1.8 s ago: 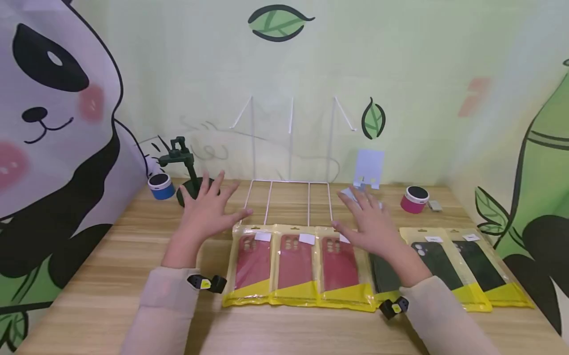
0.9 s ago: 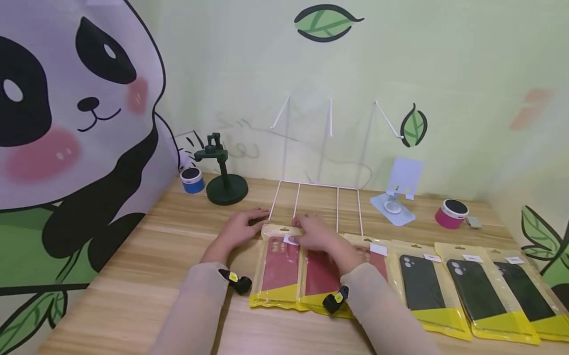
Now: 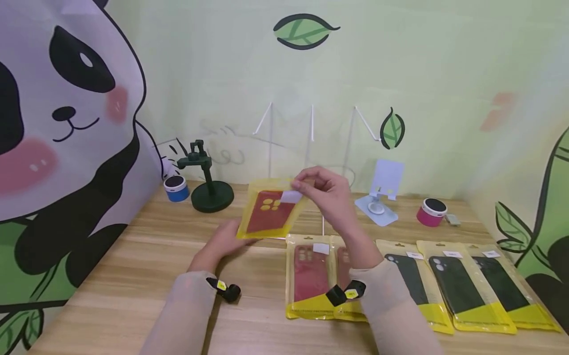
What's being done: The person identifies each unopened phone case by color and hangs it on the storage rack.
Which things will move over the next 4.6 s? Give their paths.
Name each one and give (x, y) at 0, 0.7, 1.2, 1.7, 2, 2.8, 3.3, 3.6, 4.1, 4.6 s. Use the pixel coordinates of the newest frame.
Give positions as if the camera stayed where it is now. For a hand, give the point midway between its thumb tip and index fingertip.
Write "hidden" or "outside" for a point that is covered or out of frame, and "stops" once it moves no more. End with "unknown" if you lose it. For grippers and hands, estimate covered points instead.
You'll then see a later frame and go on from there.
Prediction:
red phone case in yellow packet: (269, 209) (311, 180) (308, 164) (308, 155) (305, 151) (310, 152) stops
right hand: (291, 182) (321, 142) (315, 132) (315, 126) (317, 127) (315, 217) (316, 236) (318, 236) (319, 236) (318, 228)

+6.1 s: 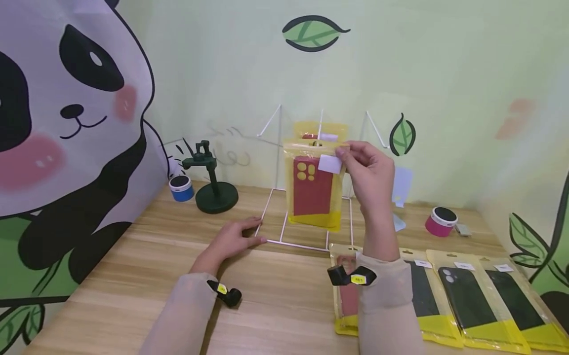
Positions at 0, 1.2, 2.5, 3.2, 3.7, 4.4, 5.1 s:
red phone case in yellow packet: (313, 185) (323, 162) (330, 164) stops
red phone case in yellow packet: (348, 294) (348, 294) (362, 291) (360, 291) (361, 285) (362, 264) (327, 200)
right hand: (332, 151) (337, 143) (353, 243) (353, 250) (354, 243) (364, 216) (334, 168)

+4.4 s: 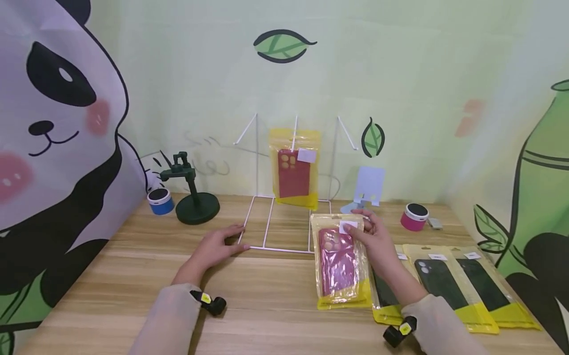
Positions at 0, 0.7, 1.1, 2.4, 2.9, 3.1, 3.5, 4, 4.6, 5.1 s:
red phone case in yellow packet: (340, 261) (301, 200) (299, 190) (294, 177) stops
black phone case in yellow packet: (385, 291) (385, 291) (385, 291) (385, 291) (385, 291) (385, 291) (396, 281) (395, 282) (394, 281) (384, 267)
right hand: (340, 215) (306, 170) (302, 154) (307, 155) (333, 192) (354, 216) (378, 245) (381, 250) (385, 248) (377, 222)

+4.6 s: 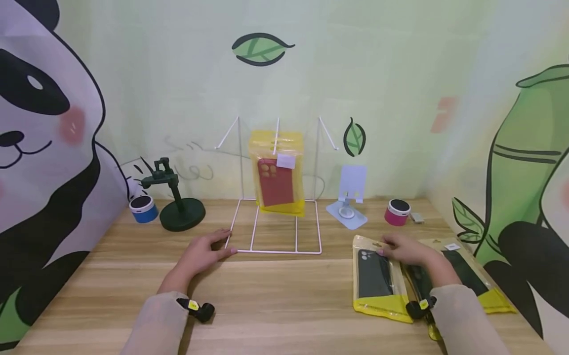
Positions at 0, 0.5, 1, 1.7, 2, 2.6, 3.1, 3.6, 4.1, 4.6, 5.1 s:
black phone case in yellow packet: (377, 276) (365, 264) (336, 196) (319, 172) (314, 164) (332, 168) (332, 174) stops
black phone case in yellow packet: (419, 283) (419, 283) (419, 283) (419, 283) (419, 283) (419, 283) (419, 283) (433, 291) (423, 290) (422, 295) (401, 251)
right hand: (370, 245) (361, 220) (353, 163) (338, 147) (338, 145) (344, 153) (367, 184) (417, 258) (398, 255) (397, 258) (388, 215)

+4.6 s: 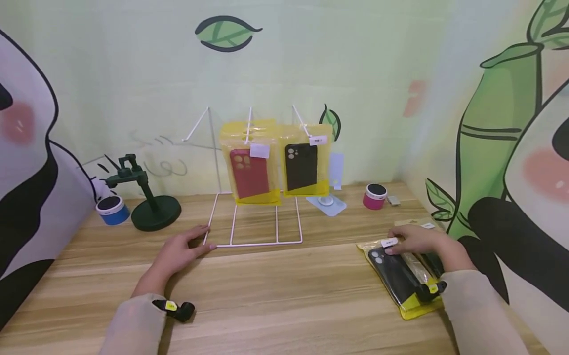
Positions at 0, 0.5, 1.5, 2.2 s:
black phone case in yellow packet: (397, 276) (375, 236) (312, 174) (303, 162)
right hand: (375, 242) (364, 201) (321, 144) (312, 143)

